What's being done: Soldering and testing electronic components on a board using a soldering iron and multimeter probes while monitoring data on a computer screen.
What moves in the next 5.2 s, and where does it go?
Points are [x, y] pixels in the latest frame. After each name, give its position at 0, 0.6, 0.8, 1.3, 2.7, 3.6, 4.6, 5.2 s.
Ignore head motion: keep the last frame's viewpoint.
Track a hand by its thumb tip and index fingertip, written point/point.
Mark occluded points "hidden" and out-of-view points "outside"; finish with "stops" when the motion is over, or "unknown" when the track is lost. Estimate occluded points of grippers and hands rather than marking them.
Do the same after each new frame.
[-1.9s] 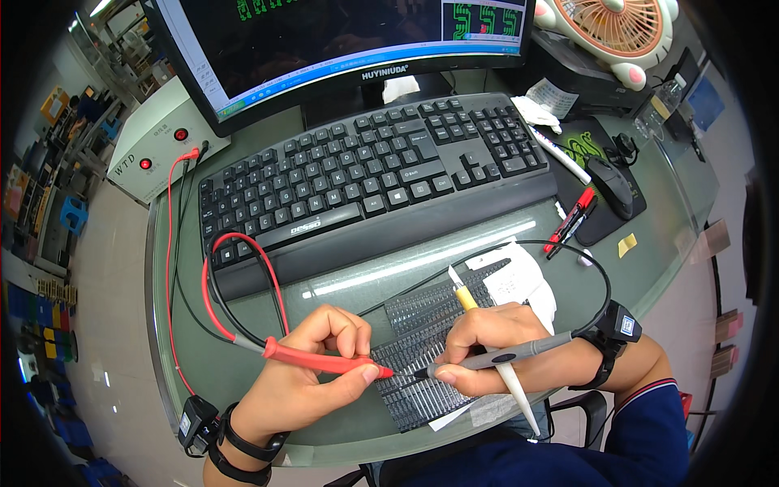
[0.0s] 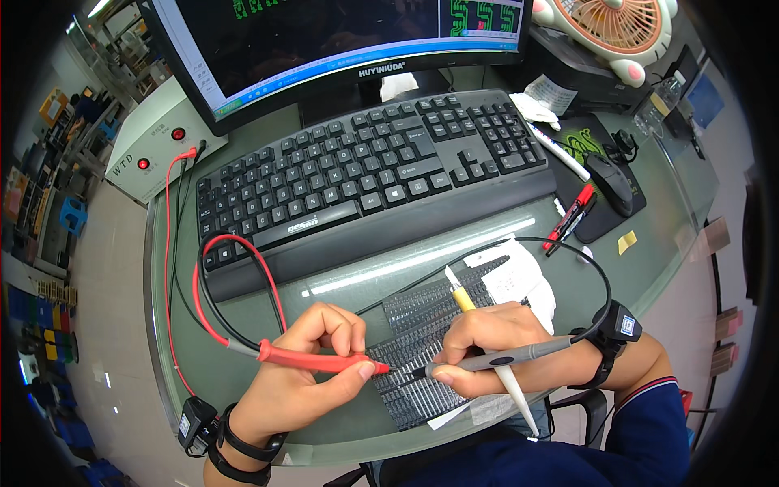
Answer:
gray test probe: [495, 358] [495, 357] [495, 357] [495, 359] [284, 297] [291, 298] stops
white craft knife with yellow collar: [494, 352] [494, 351] [494, 351] [494, 353] [503, 395] [492, 400] [481, 417] [482, 414]
left hand: [372, 368]/[343, 353] [371, 368]/[343, 352] [373, 368]/[344, 352] [372, 369]/[343, 353] [367, 364]/[359, 331] [373, 365]/[363, 332] stops
right hand: [439, 377]/[462, 359] [437, 376]/[460, 359] [438, 377]/[459, 358] [437, 379]/[460, 363] [444, 391]/[431, 379] [433, 392]/[446, 380] [426, 397]/[449, 389] [427, 395]/[447, 388]

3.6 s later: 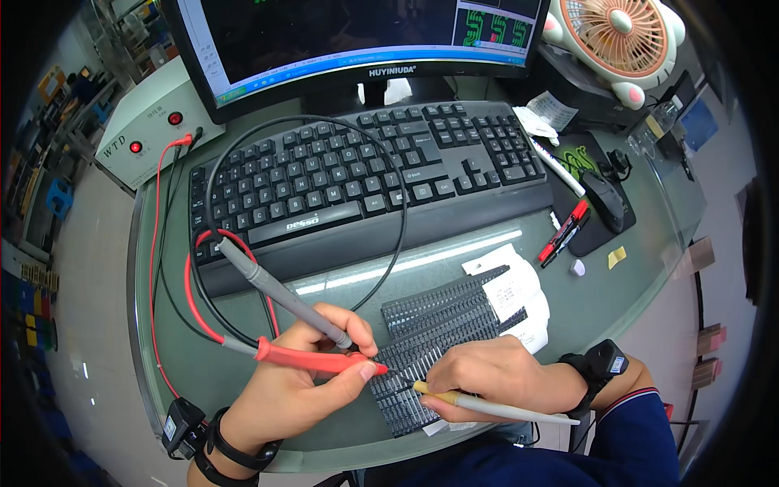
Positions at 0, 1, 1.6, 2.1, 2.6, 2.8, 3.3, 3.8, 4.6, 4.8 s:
white craft knife with yellow collar: [489, 407] [478, 423] [479, 420] [477, 421] [473, 427] [473, 427] [474, 426] [475, 424] [503, 367] [433, 359]

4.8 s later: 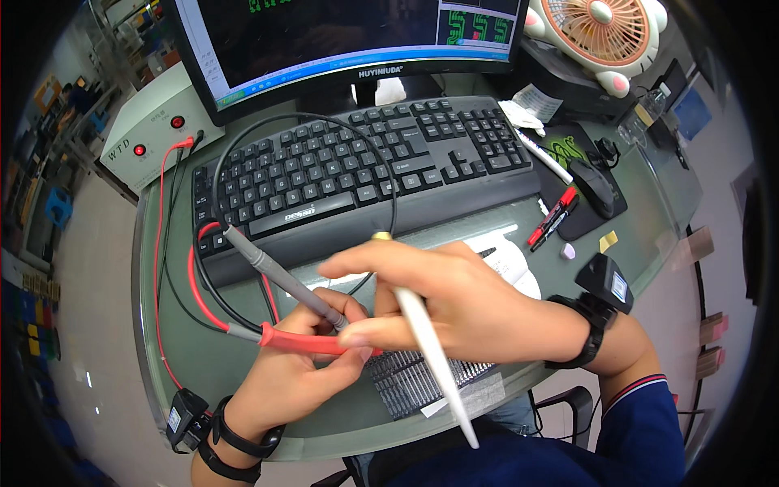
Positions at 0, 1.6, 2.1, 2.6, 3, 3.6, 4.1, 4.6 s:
gray test probe: [288, 281] [485, 326] [486, 330] [486, 333] stops
white craft knife with yellow collar: [425, 335] [487, 344] [486, 346] stops
left hand: [367, 357]/[357, 326] [371, 361]/[347, 328] [373, 361]/[347, 326] [372, 360]/[346, 330] [371, 358]/[349, 329] [372, 361]/[350, 334] [368, 355]/[341, 328] [370, 352]/[340, 326]
right hand: [359, 334]/[347, 280] [427, 359]/[445, 341] [426, 361]/[444, 343] [426, 362]/[442, 346] stops

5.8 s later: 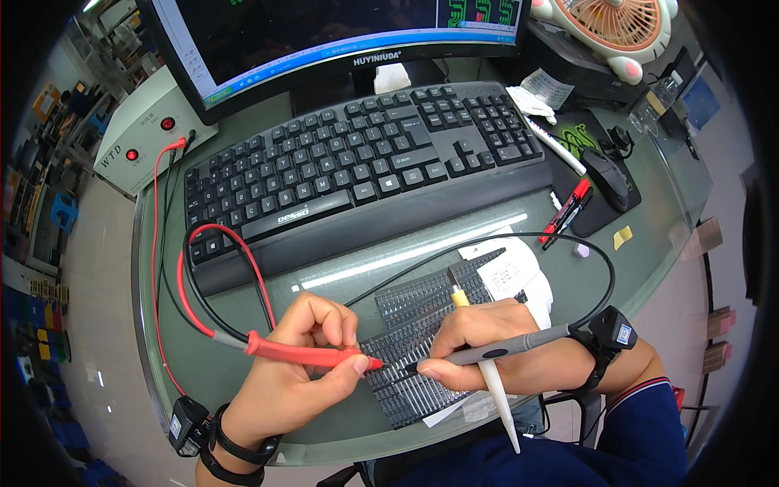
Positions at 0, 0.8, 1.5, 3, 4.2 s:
red test probe: [312, 356] [313, 345] [321, 333] [330, 314] [329, 319]
gray test probe: [489, 348] [485, 264] [504, 149] [294, 277] [301, 278]
white craft knife with yellow collar: [487, 360] [537, 307] [529, 206] [383, 258] [612, 173]
black computer mouse: [606, 179] [606, 179] [606, 179] [606, 179] [624, 166]
left hand: [366, 362]/[336, 338] [358, 355]/[330, 331] [364, 345]/[341, 322] [370, 335]/[364, 306] [371, 338]/[361, 313]
right hand: [424, 377]/[449, 358] [480, 298]/[488, 274] [503, 172]/[519, 167] [328, 246]/[330, 231] [599, 157]/[608, 145]

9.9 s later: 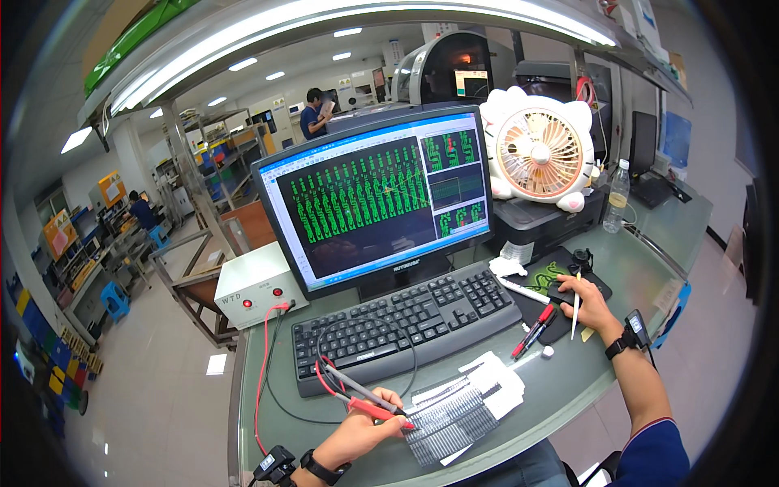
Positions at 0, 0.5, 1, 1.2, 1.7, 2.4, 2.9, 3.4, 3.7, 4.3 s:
gray test probe: [364, 390] hidden hidden hidden [359, 389] [463, 381] [470, 396] [467, 405] [470, 404] [476, 399]
white craft knife with yellow collar: [576, 306] [575, 305] [575, 305] [576, 306] [516, 358] [481, 390] [481, 400] [477, 407] [479, 405] [484, 401]

